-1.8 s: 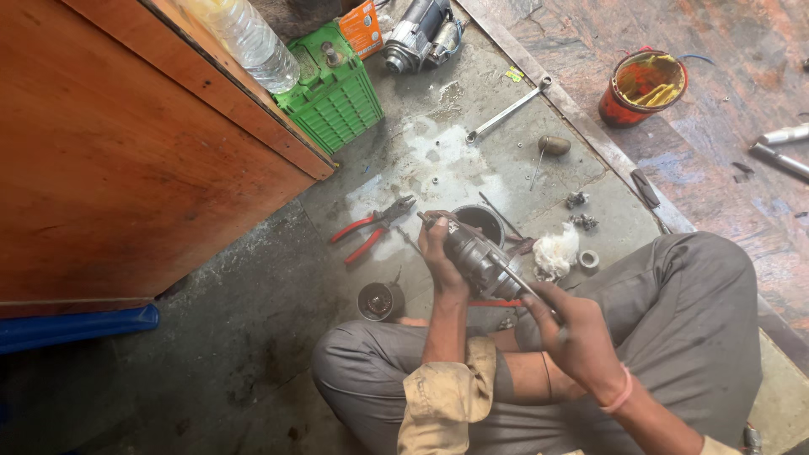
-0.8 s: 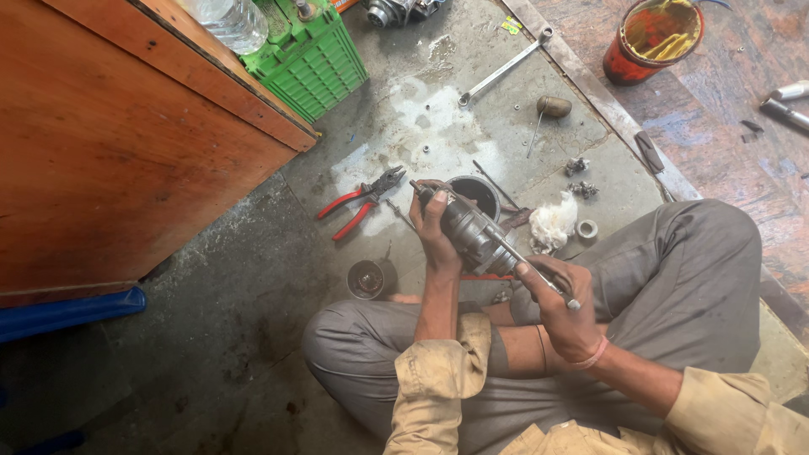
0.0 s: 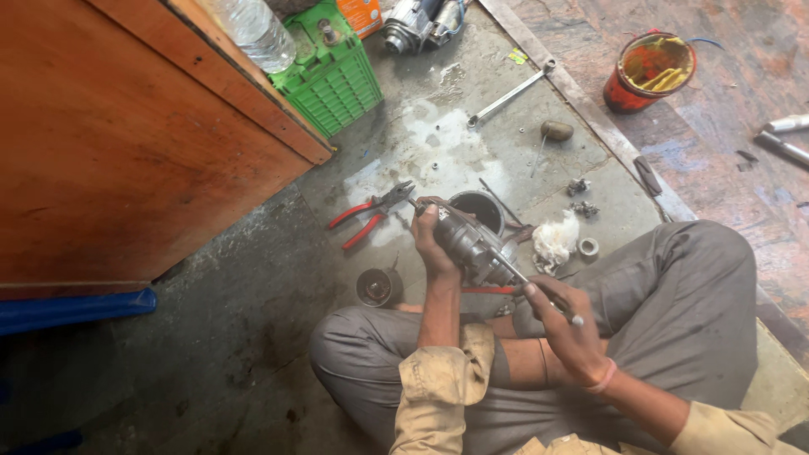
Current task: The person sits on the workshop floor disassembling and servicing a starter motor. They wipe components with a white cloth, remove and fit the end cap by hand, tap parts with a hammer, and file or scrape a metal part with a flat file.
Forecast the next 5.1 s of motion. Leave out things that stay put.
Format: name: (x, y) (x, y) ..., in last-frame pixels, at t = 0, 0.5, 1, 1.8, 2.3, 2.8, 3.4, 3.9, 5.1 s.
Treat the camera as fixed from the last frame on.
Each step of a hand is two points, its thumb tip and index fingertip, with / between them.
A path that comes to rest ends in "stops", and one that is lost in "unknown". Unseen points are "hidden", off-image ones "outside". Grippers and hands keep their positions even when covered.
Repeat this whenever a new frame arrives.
starter motor assembly: (470, 248) (476, 244) (474, 239) (474, 247) (472, 247) (463, 242) (467, 244) (478, 219) (483, 211)
T-handle socket wrench: (528, 282) (525, 268) (524, 255) (530, 268) (528, 275) (540, 267) (619, 179) (610, 173) (632, 193)
left hand: (430, 210)/(442, 204) (435, 206)/(446, 202) (434, 202)/(440, 196) (437, 215)/(440, 206) (433, 215)/(439, 207) (412, 211)/(434, 204) (416, 215)/(422, 203) (511, 204)/(474, 194) (488, 241)/(442, 202)
right hand: (529, 290)/(522, 289) (537, 291)/(530, 260) (519, 277)/(525, 255) (521, 281)/(527, 269) (523, 278)/(521, 279) (533, 276)/(536, 263) (615, 215)/(626, 172) (604, 203)/(607, 159) (518, 164)/(474, 175)

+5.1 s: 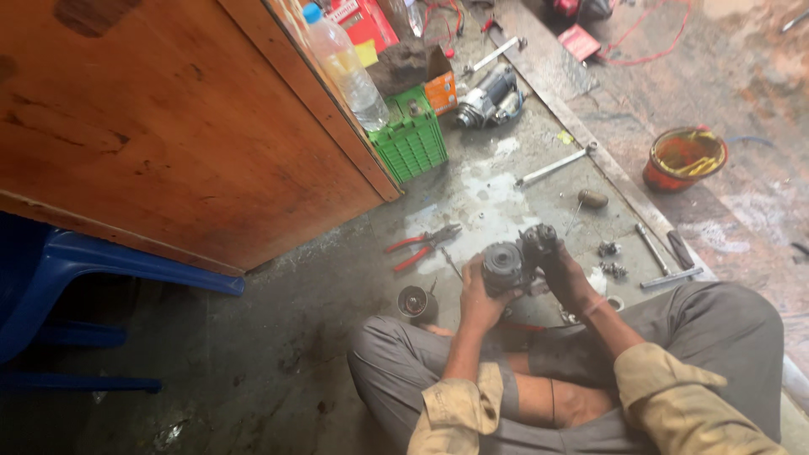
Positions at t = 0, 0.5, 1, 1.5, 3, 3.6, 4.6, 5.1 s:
starter motor assembly: (518, 258) (529, 280) (541, 290) (543, 321) (531, 309) stops
cylindrical metal motor housing: hidden hidden hidden (521, 313) (533, 338) stops
left hand: (523, 289)/(484, 247) (538, 295)/(497, 256) (538, 313)/(484, 273) (547, 353)/(510, 306) (547, 339)/(517, 278) (588, 326)/(560, 286) (593, 450)/(604, 404) (542, 273)/(537, 250)
right hand: (551, 219)/(514, 227) (577, 212)/(533, 228) (557, 218)/(535, 238) (576, 260)/(545, 268) (570, 274)/(579, 270) (568, 310)/(564, 298) (606, 281)/(608, 269) (601, 272)/(594, 273)

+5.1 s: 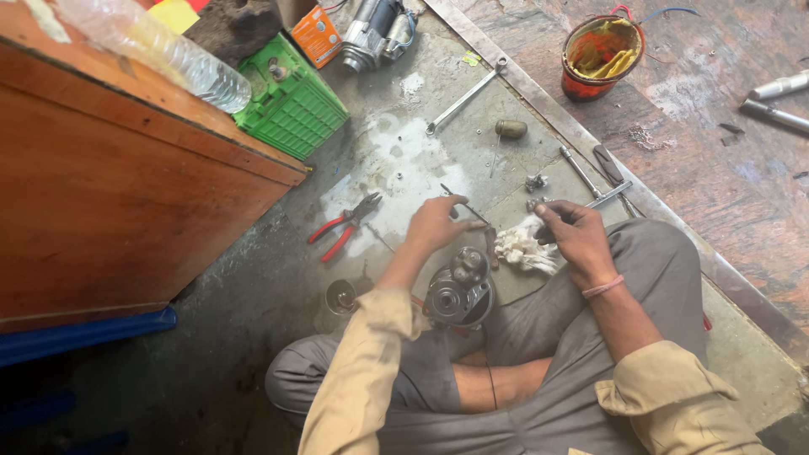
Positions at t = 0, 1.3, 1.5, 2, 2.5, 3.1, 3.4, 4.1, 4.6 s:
small scrap of white cloth: (537, 221) (576, 200) (567, 229) (509, 321) (523, 330) (524, 310) (531, 316) (540, 325) (540, 347)
long thin metal bolt: (465, 206) (465, 276) (464, 293) (504, 291) (534, 296) (519, 308) (545, 290) (525, 346) (520, 365)
left hand: (479, 219)/(470, 195) (377, 276)/(381, 262) (440, 347)/(442, 336) (486, 362)/(487, 353) (498, 361)/(496, 357) (509, 348)/(507, 342) (510, 362)/(504, 357) (517, 378)/(506, 366) (514, 383)/(520, 370)
right hand: (535, 205)/(530, 207) (594, 183)/(590, 172) (594, 232)/(580, 225) (522, 323)/(509, 311) (527, 329)/(514, 332) (527, 312)/(513, 308) (538, 313)/(526, 315) (538, 333)/(533, 327) (541, 359)/(533, 338)

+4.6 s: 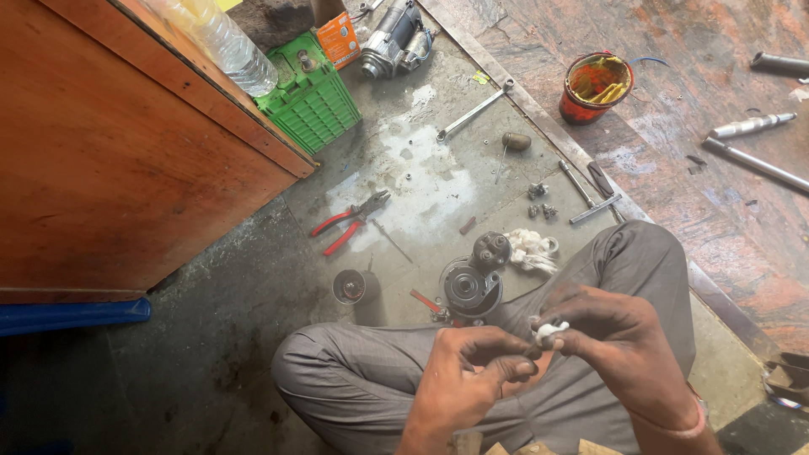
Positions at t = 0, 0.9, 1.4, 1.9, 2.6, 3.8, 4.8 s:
small scrap of white cloth: (550, 334) (535, 357) (507, 358) (503, 348) (536, 346) (570, 317) (573, 287)
long thin metal bolt: (535, 348) hidden hidden hidden hidden (522, 343) (530, 328)
left hand: (529, 365)/(532, 355) (533, 372)/(533, 364) (494, 383)/(503, 358) unknown
right hand: (551, 346)/(543, 326) (548, 358)/(545, 347) (523, 357)/(513, 343) (514, 350)/(510, 339) (566, 333)/(544, 317) (619, 301)/(600, 292) (566, 298)/(562, 290)

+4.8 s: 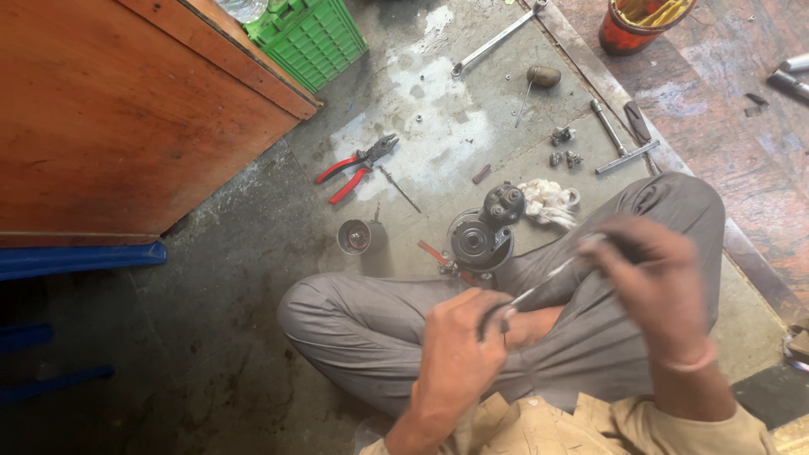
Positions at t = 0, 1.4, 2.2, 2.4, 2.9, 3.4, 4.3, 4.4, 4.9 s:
small scrap of white cloth: (590, 244) (618, 232) (552, 254) (538, 271) (550, 265) (550, 287) (538, 285) (540, 284) (550, 278)
long thin metal bolt: (538, 286) (506, 293) (520, 287) (516, 289) (520, 292) (516, 307) (517, 307) (517, 306) (523, 304)
left hand: (498, 310)/(506, 299) (491, 306)/(501, 309) (501, 307)/(508, 309) (500, 304)/(505, 302) (504, 312)/(515, 322) (510, 321)/(509, 317) (508, 319)/(517, 310) (508, 319)/(511, 309) (514, 318)/(526, 311)
right hand: (581, 255)/(578, 247) (628, 218)/(614, 219) (558, 242)/(548, 242) (541, 255)/(527, 262) (563, 261)/(558, 253) (539, 298)/(535, 281) (538, 290)/(533, 272) (539, 291)/(534, 274) (558, 274)/(554, 263)

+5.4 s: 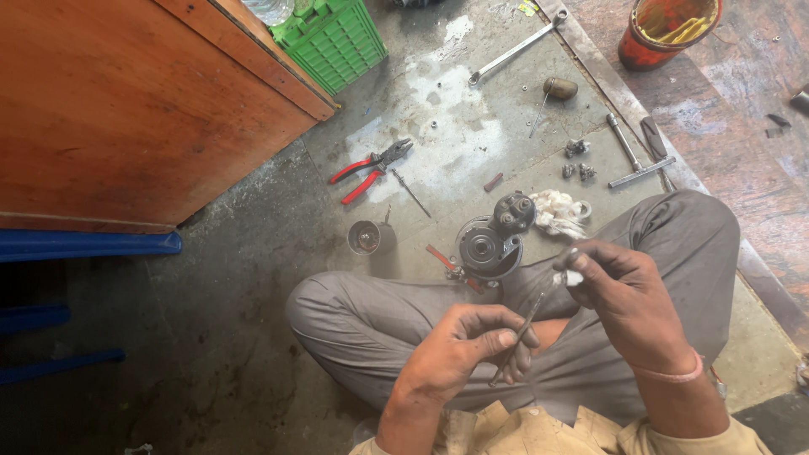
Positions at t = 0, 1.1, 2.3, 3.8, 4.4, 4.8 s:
small scrap of white cloth: (569, 278) (559, 278) (621, 172) hidden hidden hidden
long thin metal bolt: (525, 329) (519, 303) (581, 259) (540, 141) stops
long thin metal bolt: (411, 195) (411, 195) (411, 195) (415, 197) (411, 176) (441, 213)
left hand: (513, 335)/(530, 342) (511, 325)/(506, 312) (571, 279)/(569, 271) (406, 183)/(408, 168) (386, 175)/(392, 168) (342, 222)/(342, 211)
right hand: (573, 259)/(558, 261) (553, 292)/(544, 273) (625, 158)/(620, 160) (617, 158)/(624, 154) (612, 159)/(619, 151) (610, 158)/(614, 149)

